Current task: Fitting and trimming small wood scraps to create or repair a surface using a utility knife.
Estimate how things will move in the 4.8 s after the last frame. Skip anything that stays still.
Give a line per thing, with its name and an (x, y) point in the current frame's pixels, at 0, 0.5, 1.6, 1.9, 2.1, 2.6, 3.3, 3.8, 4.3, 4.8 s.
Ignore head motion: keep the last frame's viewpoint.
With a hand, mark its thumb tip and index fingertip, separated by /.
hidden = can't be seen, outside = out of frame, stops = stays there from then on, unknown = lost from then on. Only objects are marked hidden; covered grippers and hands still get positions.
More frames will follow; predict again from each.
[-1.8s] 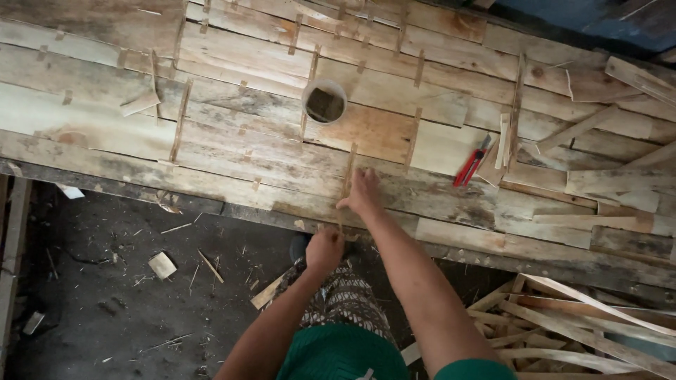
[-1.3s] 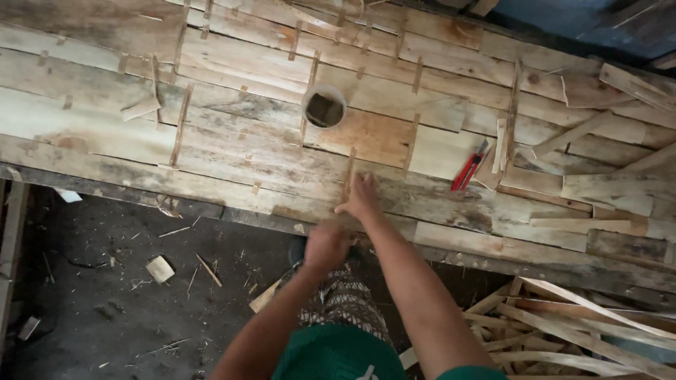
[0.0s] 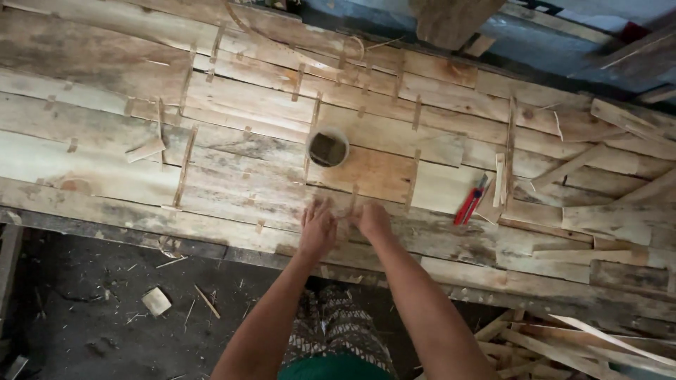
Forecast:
right hand: (348, 220)/(365, 217) (346, 210)/(373, 216) (346, 194)/(358, 208) (347, 184)/(356, 208) (345, 187)/(357, 209) (348, 181)/(356, 205) (352, 217)/(364, 216) (352, 232)/(366, 218) (343, 253)/(368, 217) (344, 258)/(366, 220)

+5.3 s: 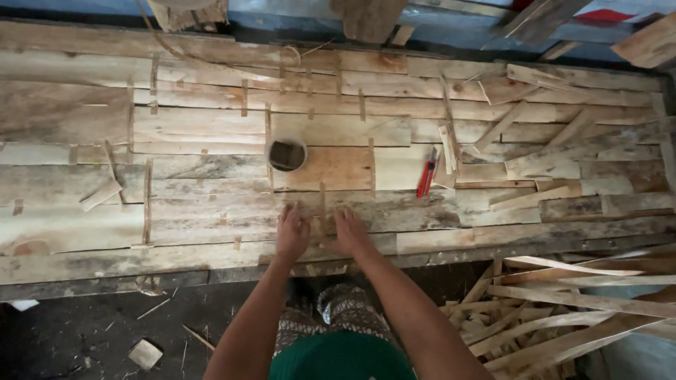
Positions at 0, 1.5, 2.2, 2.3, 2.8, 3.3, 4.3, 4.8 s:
red utility knife: (427, 174) (381, 186) (386, 187) (391, 188) (389, 165) stops
left hand: (307, 221)/(304, 214) (386, 180)/(383, 172) (383, 191)/(381, 192) (383, 187)/(381, 186) (383, 171)/(381, 169) stops
right hand: (321, 247)/(336, 211) (414, 169)/(421, 155) (400, 185)/(413, 173) (403, 186)/(412, 175) (413, 168)/(412, 149) (417, 171)/(406, 148) stops

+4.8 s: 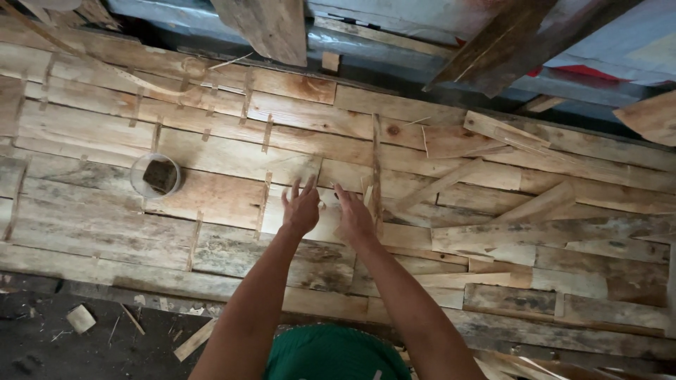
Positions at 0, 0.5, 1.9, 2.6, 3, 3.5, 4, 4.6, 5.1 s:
red utility knife: (338, 194) (338, 191) (339, 169) (339, 170) (345, 180) (350, 162) (342, 125) stops
brown paper tape strip: (322, 206) hidden hidden hidden (325, 177) (326, 171) hidden hidden hidden
left hand: (320, 206)/(316, 200) (313, 193)/(314, 192) (317, 184)/(318, 174) (318, 182)/(321, 166) (320, 174)/(318, 171) (319, 166)/(317, 163) (325, 143)/(325, 139) stops
right hand: (345, 214)/(337, 183) (344, 210)/(342, 180) (345, 182)/(343, 159) (345, 182)/(344, 159) (347, 189)/(350, 179) (351, 172)/(353, 159) (343, 133)/(344, 122) stops

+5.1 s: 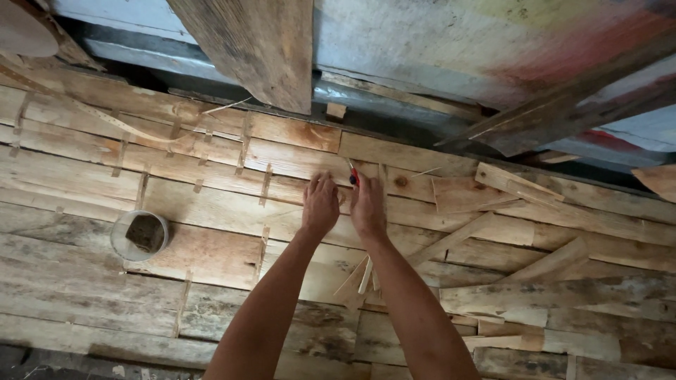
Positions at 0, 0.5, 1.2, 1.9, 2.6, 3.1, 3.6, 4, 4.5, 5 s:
red utility knife: (353, 177) (354, 176) (355, 171) (354, 169) (356, 168) (348, 149) (345, 147) (344, 147) (346, 148) (354, 153)
left hand: (334, 191)/(334, 187) (334, 193)/(333, 188) (337, 184)/(337, 172) (336, 185)/(337, 167) stops
right hand: (355, 187)/(357, 173) (357, 187)/(357, 173) (359, 187)/(359, 163) (359, 182)/(359, 166) (362, 179)/(360, 166) (347, 161)/(351, 145) (348, 159)/(349, 145) (350, 158)/(349, 147) (350, 158)/(350, 146) (355, 161)/(356, 148)

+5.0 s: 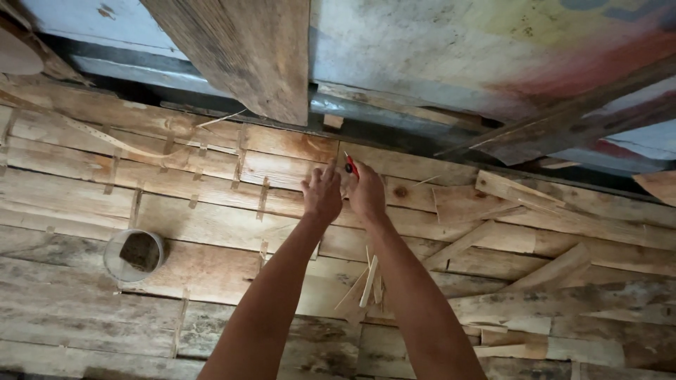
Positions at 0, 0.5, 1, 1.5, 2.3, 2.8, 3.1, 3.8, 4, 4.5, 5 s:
red utility knife: (351, 166) (381, 205) (407, 239) (399, 248) stops
clear plastic cup with a dark sponge: (134, 255) (134, 255) (134, 255) (134, 255) (134, 255) (145, 260) (187, 261) (193, 271) stops
brown paper tape strip: hidden (340, 198) (337, 249) (323, 278) (218, 258) (175, 254) (220, 257) (247, 251) (245, 258) (245, 252) (238, 264)
left hand: (336, 195)/(335, 176) (337, 200)/(333, 194) (331, 252)/(331, 243) (323, 281)/(321, 276) (203, 277)/(205, 274) (156, 263)/(154, 265) (206, 266)/(201, 266) (231, 267)/(230, 270) (228, 267)/(231, 269) (225, 269)/(228, 265) (214, 293)/(213, 281)
right hand: (352, 174)/(353, 161) (374, 210)/(383, 196) (404, 244)/(413, 234) (329, 273)/(322, 265) (230, 243)/(231, 239) (189, 240)/(191, 234) (234, 239)/(237, 237) (259, 241)/(264, 231) (243, 252)/(260, 229) (253, 243)/(274, 224) (251, 238)/(274, 227)

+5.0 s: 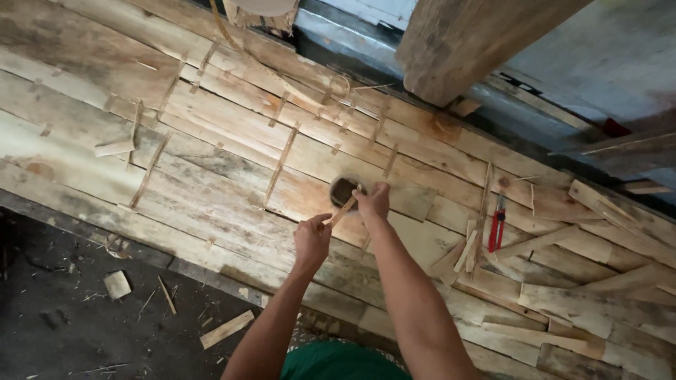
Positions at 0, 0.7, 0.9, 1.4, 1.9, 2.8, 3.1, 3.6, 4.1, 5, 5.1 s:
brown paper tape strip: (344, 209) (345, 215) (345, 217) (367, 226) (414, 221) (441, 171) stops
left hand: (329, 226)/(328, 216) (328, 235)/(327, 228) (328, 237)/(326, 229) (350, 243)/(349, 235) (399, 242)/(395, 240) (431, 194)/(430, 197) stops
right hand: (354, 191)/(375, 187) (360, 189)/(375, 186) (362, 189)/(375, 188) (389, 198)/(391, 201) (431, 197)/(432, 199) (450, 144)/(455, 147) (452, 143)/(457, 146) (448, 146)/(463, 147) (452, 144)/(455, 146) (456, 166)/(453, 142) (456, 167)/(452, 142)

